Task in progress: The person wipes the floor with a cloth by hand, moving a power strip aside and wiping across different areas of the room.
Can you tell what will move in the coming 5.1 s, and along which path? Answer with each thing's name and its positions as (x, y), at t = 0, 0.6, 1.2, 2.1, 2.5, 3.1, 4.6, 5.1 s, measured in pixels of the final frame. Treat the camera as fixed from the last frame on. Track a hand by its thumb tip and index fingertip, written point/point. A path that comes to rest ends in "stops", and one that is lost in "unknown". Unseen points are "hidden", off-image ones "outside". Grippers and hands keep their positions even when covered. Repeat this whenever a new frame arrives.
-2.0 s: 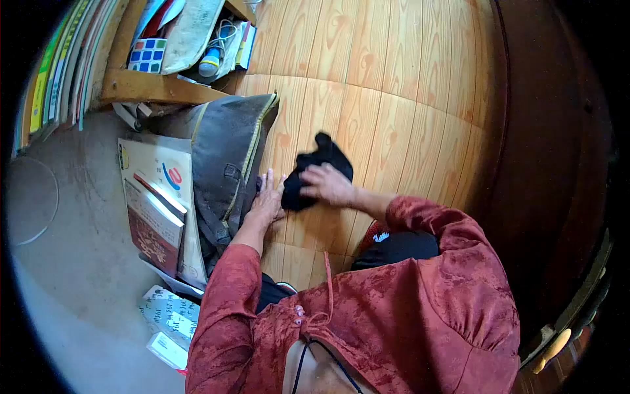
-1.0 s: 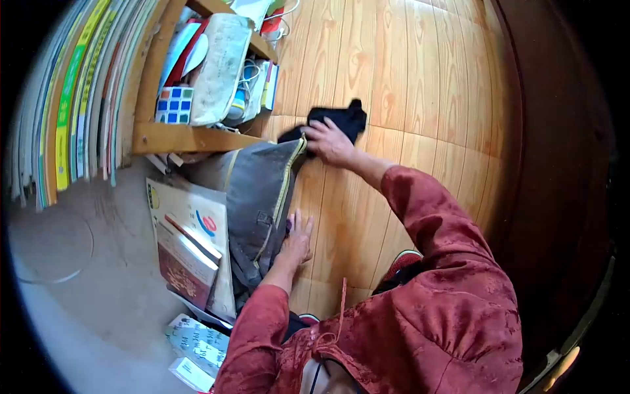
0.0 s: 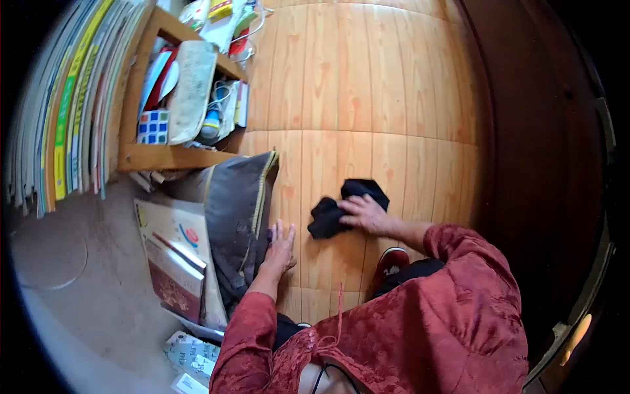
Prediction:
black cloth: (346, 207) (365, 135) (394, 80) (374, 107) (334, 217) (337, 89) (379, 91) (375, 214)
right hand: (355, 223)/(343, 220) (364, 157)/(355, 152) (395, 85)/(386, 81) (376, 121)/(363, 115) (339, 243)/(327, 242) (333, 91)/(322, 84) (382, 97)/(373, 93) (376, 244)/(364, 239)

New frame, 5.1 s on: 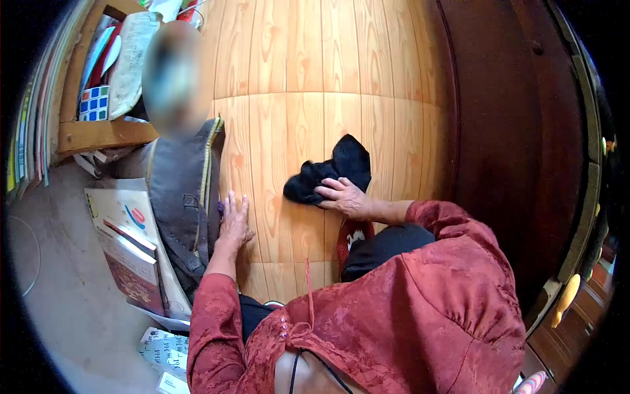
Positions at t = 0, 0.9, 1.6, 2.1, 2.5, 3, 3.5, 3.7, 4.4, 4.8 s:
black cloth: (331, 176) (345, 174) (373, 123) (339, 89) (331, 67) (332, 65) (334, 64) (335, 63) (349, 71) (348, 67)
left hand: (251, 236)/(245, 197) (249, 233)/(245, 196) (250, 234)/(245, 197) (251, 235)/(245, 196) (250, 234)/(245, 196) (251, 234)/(244, 196) (252, 235)/(245, 195) (252, 234)/(245, 196) (289, 194)/(281, 165) (313, 113)/(308, 88)
right hand: (334, 208)/(321, 204) (351, 204)/(338, 202) (375, 141)/(364, 126) (339, 107)/(324, 96) (332, 84)/(315, 72) (333, 84)/(315, 72) (332, 83)/(317, 69) (331, 83)/(317, 69) (344, 102)/(327, 84) (349, 91)/(330, 76)

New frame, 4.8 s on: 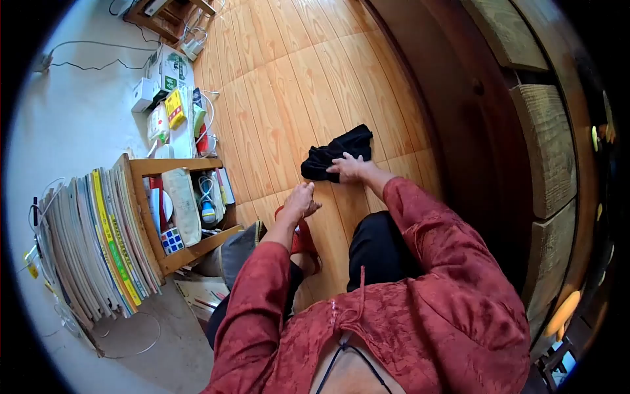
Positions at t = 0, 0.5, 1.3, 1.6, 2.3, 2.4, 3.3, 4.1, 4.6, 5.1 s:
black cloth: (337, 156) (334, 171) (329, 196) (318, 150) (292, 152) (293, 171) (257, 136) (265, 78) (333, 158) (296, 51)

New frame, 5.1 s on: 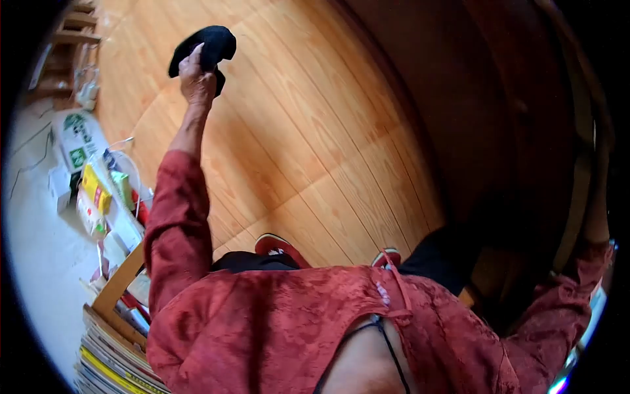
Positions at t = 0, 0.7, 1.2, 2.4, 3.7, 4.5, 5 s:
black cloth: (205, 54) (414, 198) (303, 15) (234, 42) (230, 183) (196, 185) (164, 136)
left hand: (214, 62)/(212, 47) (409, 204)/(418, 200) (299, 19)/(296, 12) (226, 60)/(229, 45) (218, 191)/(220, 183) (191, 202)/(186, 188) (165, 157)/(160, 143)

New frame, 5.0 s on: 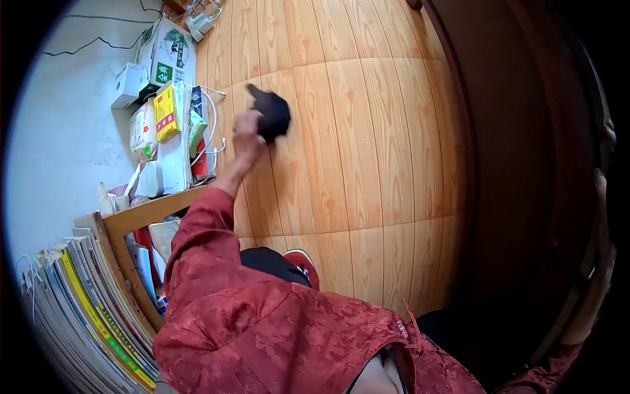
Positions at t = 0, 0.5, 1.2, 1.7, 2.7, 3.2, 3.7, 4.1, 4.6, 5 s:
black cloth: (268, 114) (314, 143) (337, 206) (329, 74) (363, 92) (312, 154) (301, 149) (274, 135) (357, 81) (441, 176)
left hand: (256, 133)/(261, 118) (304, 144)/(309, 137) (324, 211)/(335, 208) (320, 86)/(328, 72) (354, 91)/(360, 83) (301, 158)/(305, 153) (292, 150)/(297, 147) (273, 130)/(275, 124) (336, 60)/(362, 71) (275, 132)/(261, 125)

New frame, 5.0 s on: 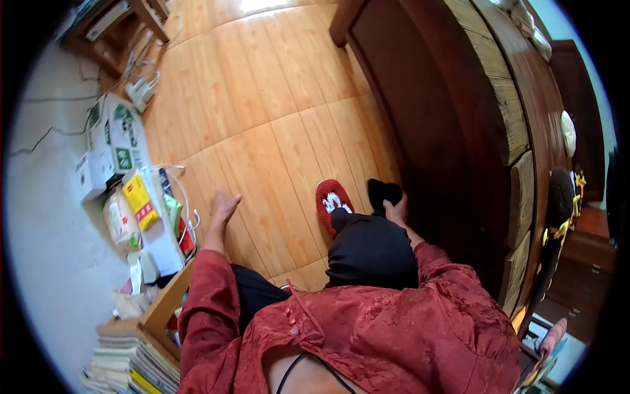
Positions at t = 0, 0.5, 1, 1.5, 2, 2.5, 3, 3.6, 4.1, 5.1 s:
black cloth: (384, 196) (397, 179) (344, 65) (332, 83) (288, 69) (268, 159) (236, 133) (256, 201) (239, 101) (200, 139)
left hand: (244, 199)/(227, 193) (246, 225)/(213, 200) (246, 225)/(211, 200) (246, 224)/(211, 198) (246, 224)/(211, 199) (243, 223)/(211, 198) (245, 224)/(212, 199) (240, 223)/(212, 200) (243, 231)/(225, 224) (248, 248)/(215, 236)
right hand: (384, 200)/(398, 189) (387, 177)/(396, 181) (328, 63)/(340, 54) (346, 97)/(350, 84) (284, 75)/(285, 64) (288, 157)/(284, 152) (254, 121)/(246, 120) (285, 221)/(272, 223) (239, 112)/(231, 108) (212, 138)/(199, 135)

